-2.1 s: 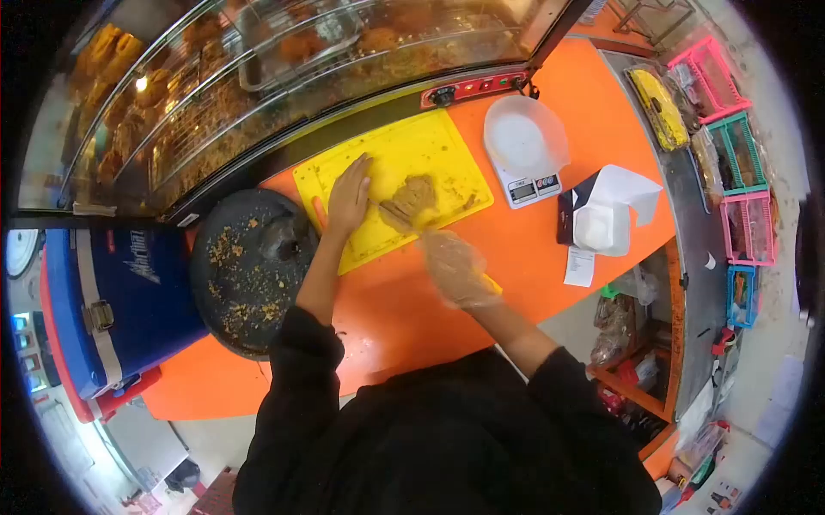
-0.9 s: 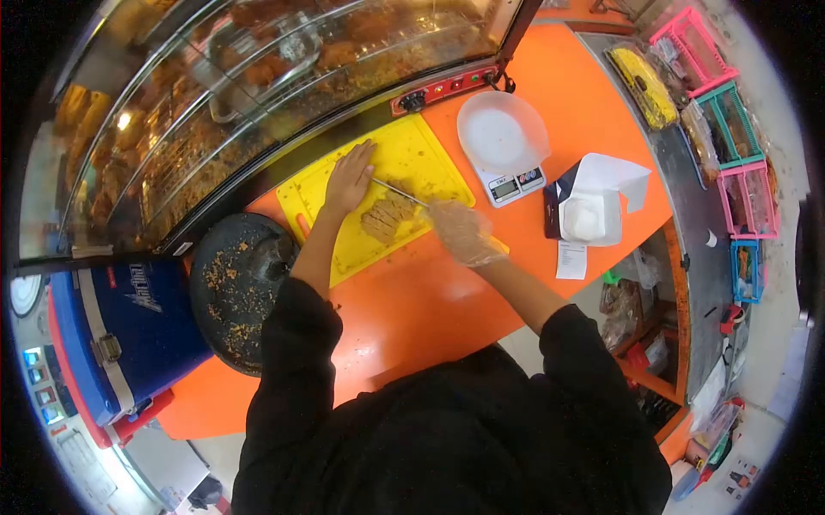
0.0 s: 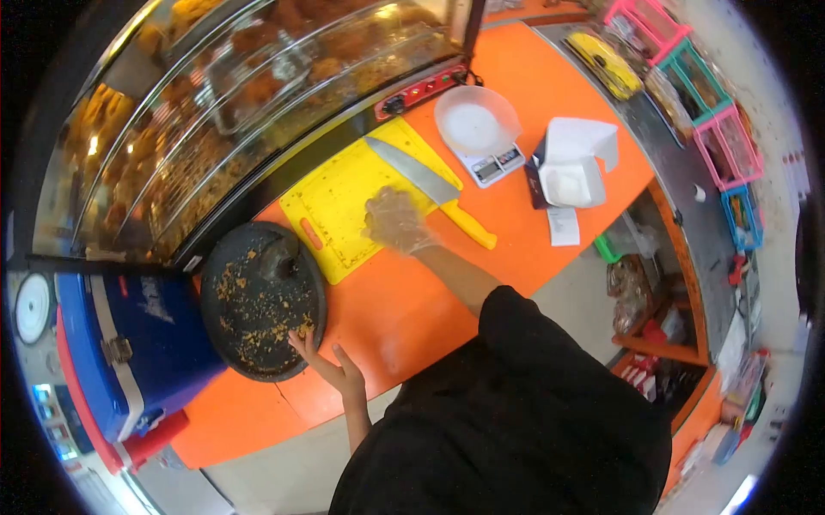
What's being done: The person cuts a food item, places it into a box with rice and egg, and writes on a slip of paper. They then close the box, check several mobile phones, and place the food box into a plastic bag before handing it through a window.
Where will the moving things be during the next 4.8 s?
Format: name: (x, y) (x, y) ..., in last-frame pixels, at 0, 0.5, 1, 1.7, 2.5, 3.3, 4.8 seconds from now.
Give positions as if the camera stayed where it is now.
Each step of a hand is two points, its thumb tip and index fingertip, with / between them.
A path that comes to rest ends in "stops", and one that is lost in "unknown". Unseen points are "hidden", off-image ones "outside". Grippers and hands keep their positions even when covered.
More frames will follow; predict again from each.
sliced fried chicken fillet: (384, 212) (584, 174) (594, 172) (603, 137) stops
white and dark meal box with rice: (569, 179) (569, 179) (575, 173) (585, 141) stops
black serving spoon: hidden (606, 64) (606, 64) (602, 59) (626, 80) (611, 75) (620, 77)
left hand: (335, 343)/(308, 330) (539, 216)/(524, 199) (558, 177)/(545, 165) (637, 98)/(629, 86) (627, 72)/(613, 60) (618, 174)/(597, 180) (601, 196)/(586, 192)
right hand: (368, 229)/(374, 211) (589, 166)/(595, 162) (634, 161)/(626, 155) (612, 68)/(608, 59) (624, 68)/(631, 80) (619, 75)/(617, 71) (624, 72)/(627, 75)

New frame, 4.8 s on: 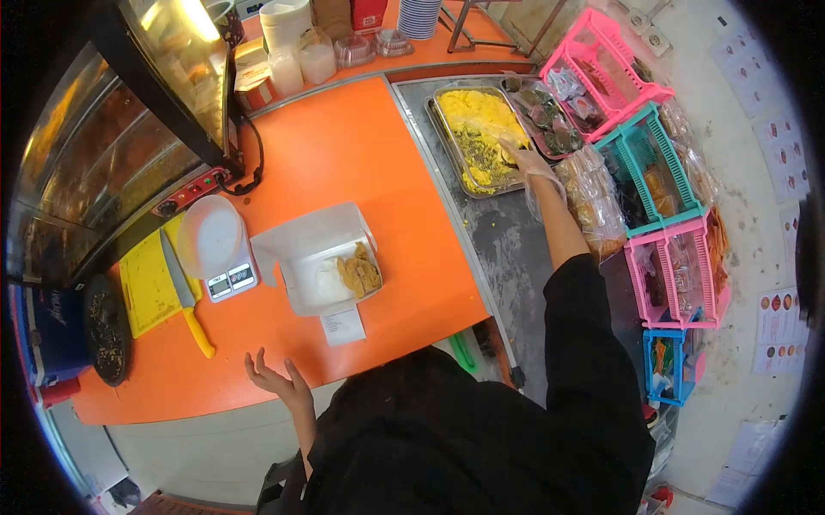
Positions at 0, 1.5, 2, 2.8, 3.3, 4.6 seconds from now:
white and dark meal box with rice: (330, 270) (327, 277) (339, 274) (359, 258) stops
black serving spoon: (508, 157) (345, 264) (479, 158) stops
left hand: (284, 359)/(258, 351) (296, 316)/(291, 304) (304, 307)/(296, 287) (309, 355)/(289, 344) (424, 341)/(431, 328) (499, 244)/(494, 232)
right hand: (497, 153)/(515, 155) (338, 295)/(338, 261) (479, 160)/(487, 158) (547, 129)/(553, 123) (579, 126)/(584, 125) (647, 237)/(641, 237)

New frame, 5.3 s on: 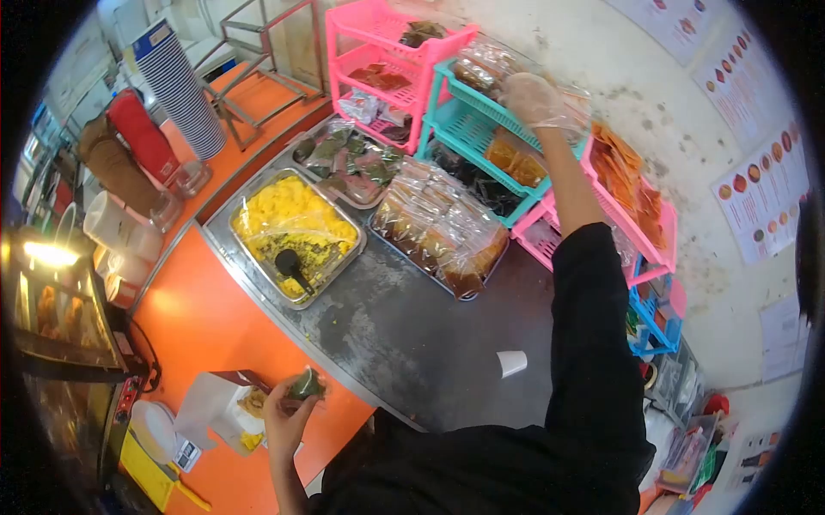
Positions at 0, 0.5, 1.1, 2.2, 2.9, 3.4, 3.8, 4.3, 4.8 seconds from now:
small green leaf packet: (304, 385) (246, 472) (224, 417) (207, 438) hidden hidden hidden hidden hidden
small brown sauce packet: hidden (463, 85) (197, 427) (201, 432) hidden hidden hidden hidden hidden
sliding glass door of food warmer: hidden hidden hidden hidden (88, 409) (88, 409) (60, 384) (59, 401) (72, 442)
left hand: (313, 399)/(298, 376) (221, 459)/(217, 453) (233, 422)/(229, 414) (244, 468)/(223, 457) outside outside stops
right hand: (509, 90)/(513, 89) (462, 101)/(466, 76) (207, 418)/(207, 416) (186, 383)/(170, 356) (178, 462)/(179, 451) (92, 445)/(101, 445) (51, 402)/(52, 398) unknown

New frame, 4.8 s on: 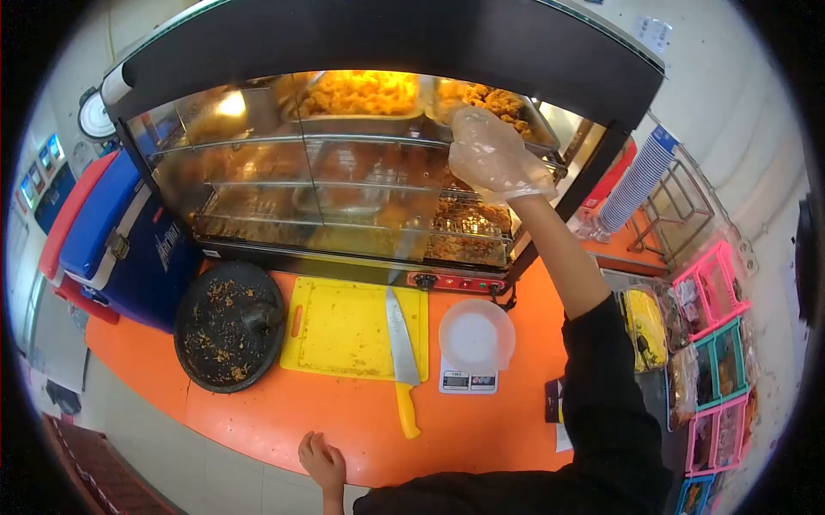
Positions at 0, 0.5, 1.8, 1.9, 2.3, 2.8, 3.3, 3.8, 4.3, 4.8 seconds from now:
handful of crispy fried pieces: hidden hidden (381, 101) (395, 132) (445, 250) (472, 346) stops
right hand: (456, 143)/(458, 131) (397, 78)/(395, 70) (385, 105)/(367, 84) (402, 109)/(385, 89) (453, 264)/(436, 255) (483, 328)/(480, 316) (486, 323)/(485, 314) (489, 319)/(490, 302) (502, 314)/(500, 312) (458, 116)/(469, 113)

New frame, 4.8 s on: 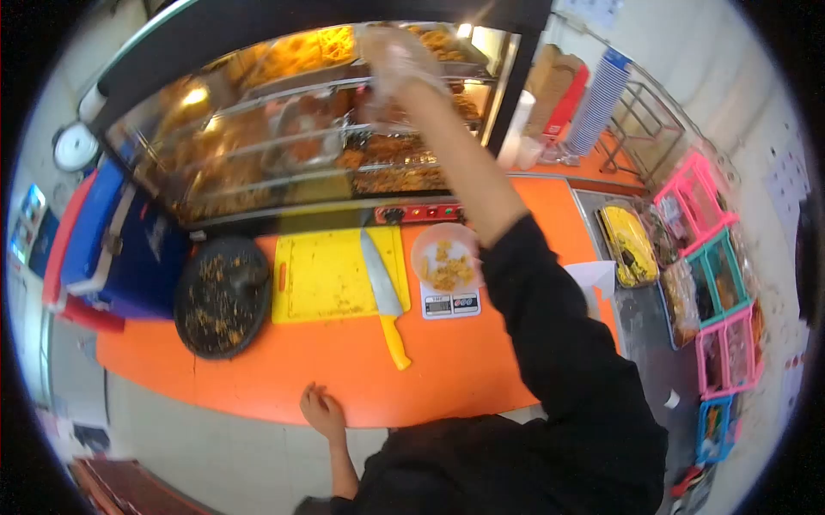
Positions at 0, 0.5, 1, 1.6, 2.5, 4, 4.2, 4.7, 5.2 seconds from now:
handful of crispy fried pieces: (449, 269) (449, 269) (449, 269) (449, 269) (449, 269) (472, 370) (505, 371) (516, 366) (516, 366)
small white, green and orange snack box: hidden hidden (482, 132) (499, 110) (434, 395) (470, 355) (506, 353) (515, 349) (515, 349)
left hand: (325, 397)/(323, 390) (328, 394)/(327, 387) (394, 321)/(397, 306) (400, 345)/(408, 331) (411, 390)/(414, 392) (451, 344)/(456, 347) (494, 338)/(492, 330) (375, 361)/(386, 323) (352, 319)/(333, 286)
right hand: (370, 49)/(385, 47) (504, 175)/(499, 173) (484, 147)/(487, 142) (495, 111)/(494, 108) (489, 276)/(480, 280) (533, 325)/(538, 312) (565, 325)/(571, 312) (381, 322)/(399, 296) (388, 352)/(400, 331)

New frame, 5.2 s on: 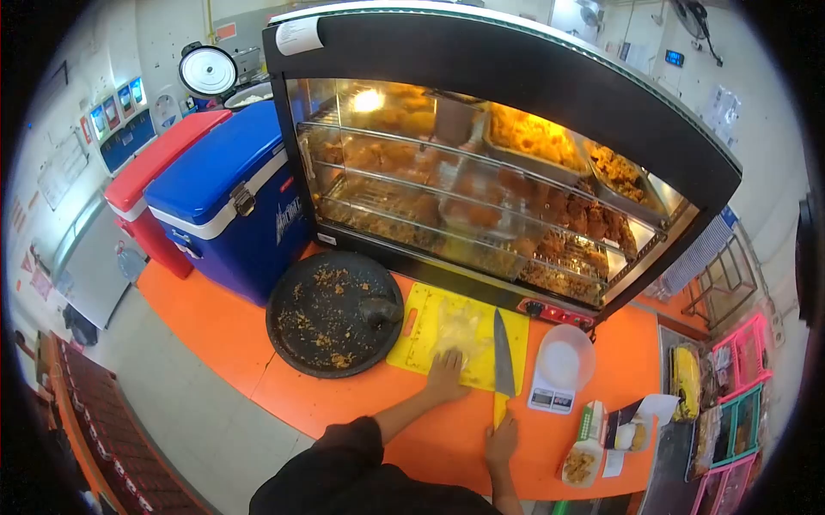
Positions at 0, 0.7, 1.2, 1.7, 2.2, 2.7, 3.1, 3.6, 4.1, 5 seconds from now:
large knife with yellow handle: (503, 382) (476, 377) (476, 377) (476, 377) (476, 377) (476, 377) (476, 377) (476, 377) hidden hidden
sliced fried chicken fillet: (639, 436) (639, 436) (639, 436) (639, 436) (639, 436) (639, 436) (631, 464) outside hidden hidden
white and dark meal box with rice: (629, 429) (629, 429) (629, 429) (629, 429) (629, 429) (622, 431) (627, 450) outside stops
white paper order slip: (614, 463) (614, 463) (614, 463) (614, 463) (614, 463) (614, 463) (611, 471) outside outside outside
scoop of scrambled egg: (615, 441) (615, 441) (615, 441) (615, 441) (615, 441) (615, 441) (614, 443) outside stops
small green leaf packet: hidden hidden hidden hidden (627, 420) (627, 420) (631, 440) outside outside outside
small brown sauce packet: (634, 416) (634, 416) (634, 416) (634, 416) (634, 416) (634, 416) (658, 482) outside stops
sliding glass door of food warmer: (445, 187) (445, 187) (467, 191) (487, 197) (594, 253) (617, 276) hidden hidden hidden hidden
left hand: (468, 387)/(463, 352) (559, 241)/(552, 205) (572, 241)/(551, 207) (585, 241)/(570, 215) (656, 277)/(649, 251) (614, 482)/(600, 472) (615, 464)/(609, 445) outside outside outside
right hand: (494, 427)/(513, 412) (485, 430)/(505, 410) (514, 497)/(530, 485) (546, 510)/(558, 499) (656, 453)/(661, 447) (641, 442)/(638, 442) (626, 479)/(621, 482) unknown

